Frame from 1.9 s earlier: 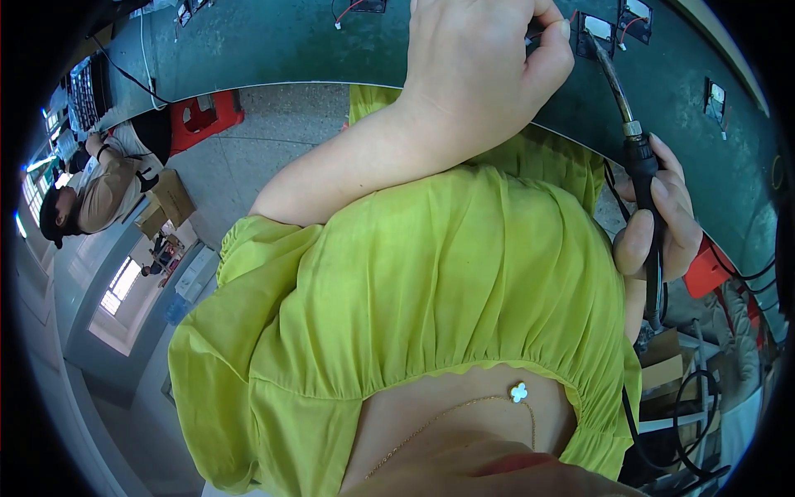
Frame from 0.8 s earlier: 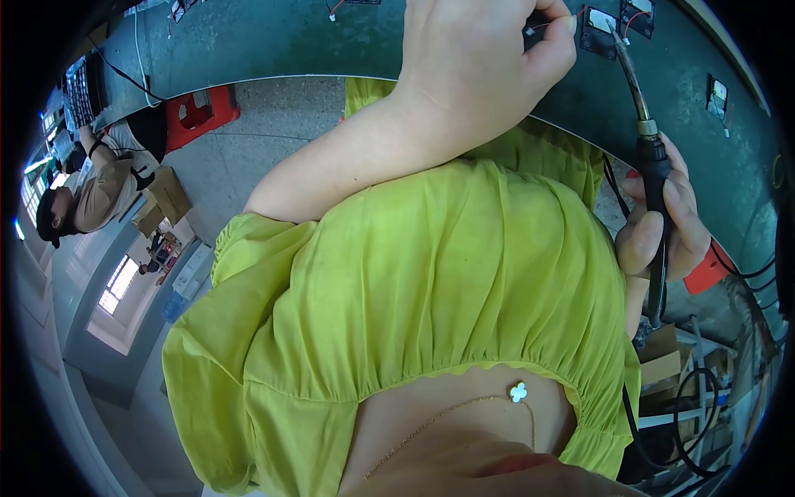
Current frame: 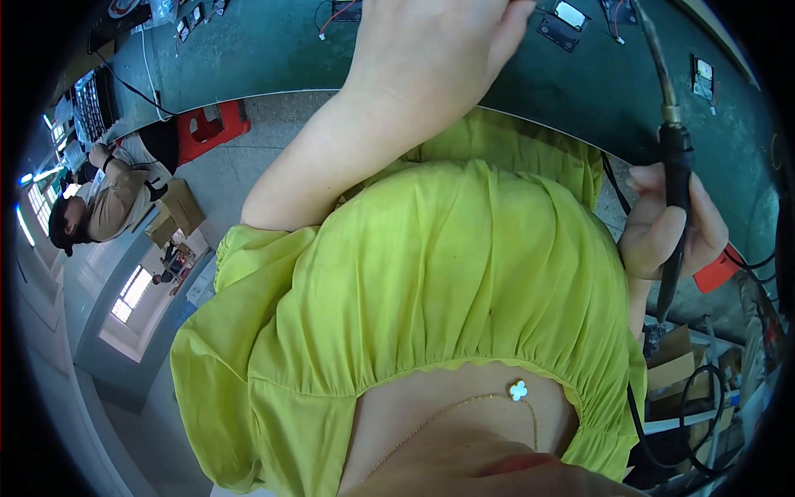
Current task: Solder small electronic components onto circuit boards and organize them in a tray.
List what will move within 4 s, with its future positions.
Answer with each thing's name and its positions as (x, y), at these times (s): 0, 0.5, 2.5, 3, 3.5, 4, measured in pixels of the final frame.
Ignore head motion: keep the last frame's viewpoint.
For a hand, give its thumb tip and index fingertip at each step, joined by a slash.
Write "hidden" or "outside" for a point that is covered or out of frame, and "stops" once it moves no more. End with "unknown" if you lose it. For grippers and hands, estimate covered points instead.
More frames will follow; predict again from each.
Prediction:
soldering iron: (673, 139) (663, 127) (642, 149) (651, 147) (682, 165) (692, 190)
small black wired speaker: (564, 25) (585, 30) (589, 32) (580, 27) (570, 22) outside
left hand: (529, 30)/(536, 23) (540, 47)/(548, 41) (537, 56)/(542, 53) unknown
right hand: (665, 215)/(689, 180) (664, 192)/(690, 160) (640, 208)/(662, 180) (647, 209)/(669, 182) (679, 230)/(699, 204) (689, 254)/(704, 228)

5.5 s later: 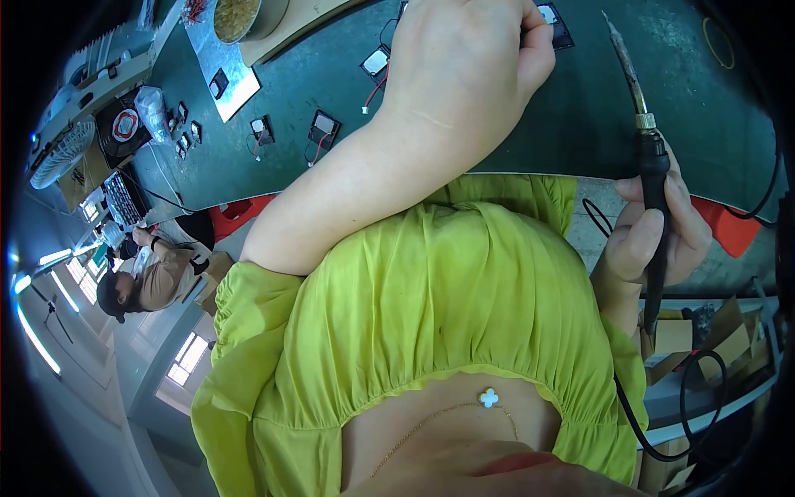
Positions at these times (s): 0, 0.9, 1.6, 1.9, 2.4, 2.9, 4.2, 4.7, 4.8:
soldering iron: (648, 140) (634, 141) (617, 140) (617, 139) (624, 140) (625, 138) hidden hidden hidden
small black wired speaker: (553, 26) (547, 22) (552, 24) (556, 23) (558, 25) (553, 25) (540, 10) (548, 19) (550, 21)
left hand: (524, 45)/(520, 43) (525, 42)/(524, 30) (523, 37)/(523, 33) (523, 38)/(525, 33) (521, 48)/(521, 41) (517, 40)/(519, 35) (532, 23)/(525, 21) stops
right hand: (648, 210)/(669, 178) (633, 205)/(654, 173) (619, 200)/(637, 171) (619, 198)/(638, 169) stops

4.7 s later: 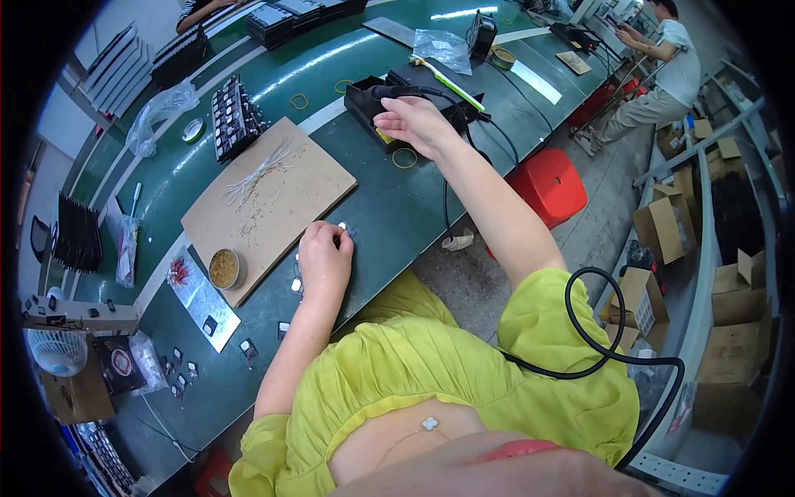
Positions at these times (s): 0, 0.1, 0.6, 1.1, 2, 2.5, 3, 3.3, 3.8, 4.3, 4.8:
small black wired speaker: (301, 259) (301, 259) (301, 259) (301, 259) (301, 259) (301, 259) (301, 259) (301, 259) (301, 259) (289, 297) hidden
left hand: (342, 235)/(339, 237) (343, 236)/(340, 237) (355, 233)/(340, 234) (212, 373)/(209, 376) (224, 382)/(197, 383) (225, 437)/(198, 427) (203, 439)/(199, 431) (209, 426)/(210, 420) (263, 347)/(275, 344) (280, 293)/(302, 291) (259, 313)/(275, 304)
right hand: (387, 107)/(381, 115) (384, 123)/(380, 130) (479, 63)/(473, 74) (473, 61)/(465, 74) outside (381, 205)/(388, 190) (336, 262)/(354, 256) (342, 261)/(351, 254) (330, 264)/(334, 260) (301, 293)/(303, 288) (354, 238)/(352, 234)

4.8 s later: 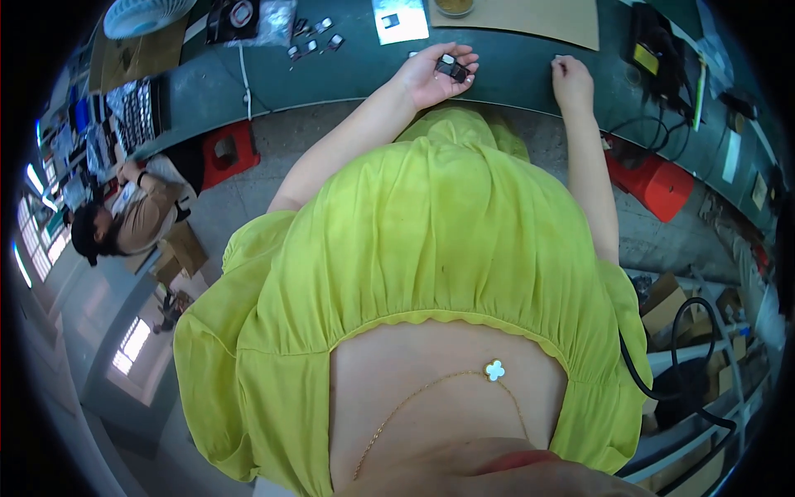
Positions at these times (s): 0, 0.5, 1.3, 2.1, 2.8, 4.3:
small black wired speaker: (558, 61) (455, 72) hidden hidden hidden hidden
small black wired speaker: (323, 25) (323, 25) (323, 25) (323, 25) (339, 23) hidden
left hand: (446, 45)/(463, 49) (416, 72)/(430, 78) (302, 98)/(314, 96) (290, 78)/(301, 73) (282, 84)/(290, 78) (285, 71)/(296, 74)
right hand: (552, 65)/(553, 60) (466, 87)/(460, 73) (449, 63)/(444, 56) (336, 54)/(329, 44) (347, 27)/(346, 24) (270, 81)/(263, 81)

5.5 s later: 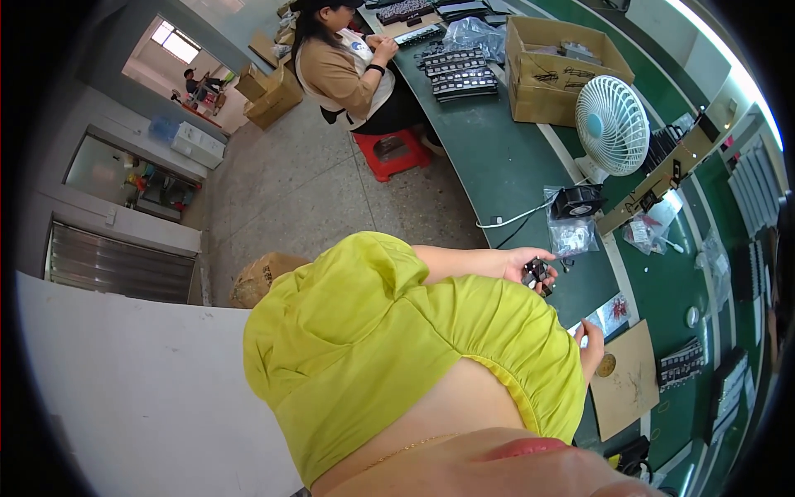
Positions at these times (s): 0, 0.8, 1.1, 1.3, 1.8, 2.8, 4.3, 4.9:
stack of component trays: (681, 365) (681, 365) (681, 365) (681, 365) (680, 368) (685, 354) (561, 253) (499, 176)
left hand: (553, 260)/(551, 272) (563, 256)/(564, 267) (561, 258)/(563, 270) (562, 259)/(564, 272) (548, 256)/(552, 270) (545, 258)/(548, 271) (345, 214)/(352, 216) (360, 175)/(367, 180)
right hand: (580, 330)/(582, 322) (672, 398)/(675, 394) (685, 433)/(685, 428) (679, 400)/(674, 402) (669, 388)/(660, 385) (685, 359)/(687, 350) (585, 264)/(585, 259) (506, 183)/(511, 192)

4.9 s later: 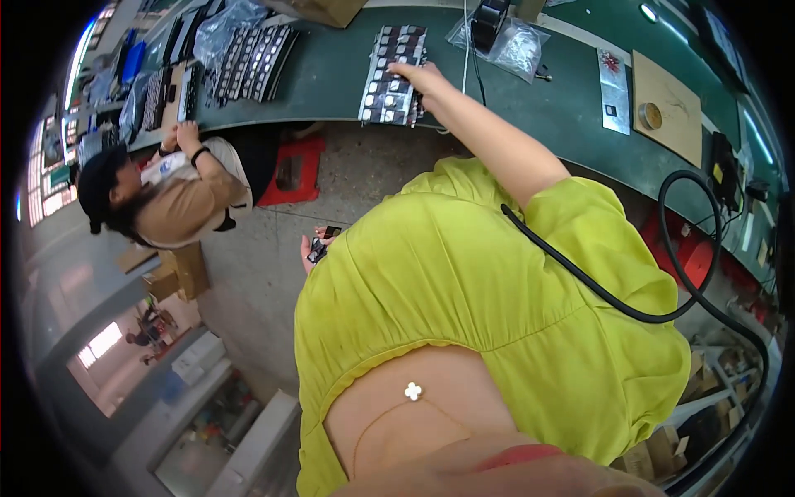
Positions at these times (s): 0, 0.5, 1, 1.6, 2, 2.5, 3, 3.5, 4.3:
stack of component trays: (394, 76) (380, 72) (376, 59) (348, 48) stops
open cardboard box: (317, 9) (317, 9) (317, 9) (317, 9) (317, 9) outside outside stops
left hand: (304, 231)/(313, 224) (281, 120)/(291, 116) (307, 60)/(316, 60) (330, 62)/(337, 65) (319, 73)/(328, 74) (319, 75)/(327, 75) (317, 77)/(324, 77) (308, 89)/(315, 88) unknown
right hand: (405, 73)/(416, 74) (384, 74)/(411, 67) (390, 54)/(408, 58) (396, 36)/(406, 31) (319, 5)/(331, 10) outside outside (413, 57)/(417, 53) (380, 56)/(375, 51)

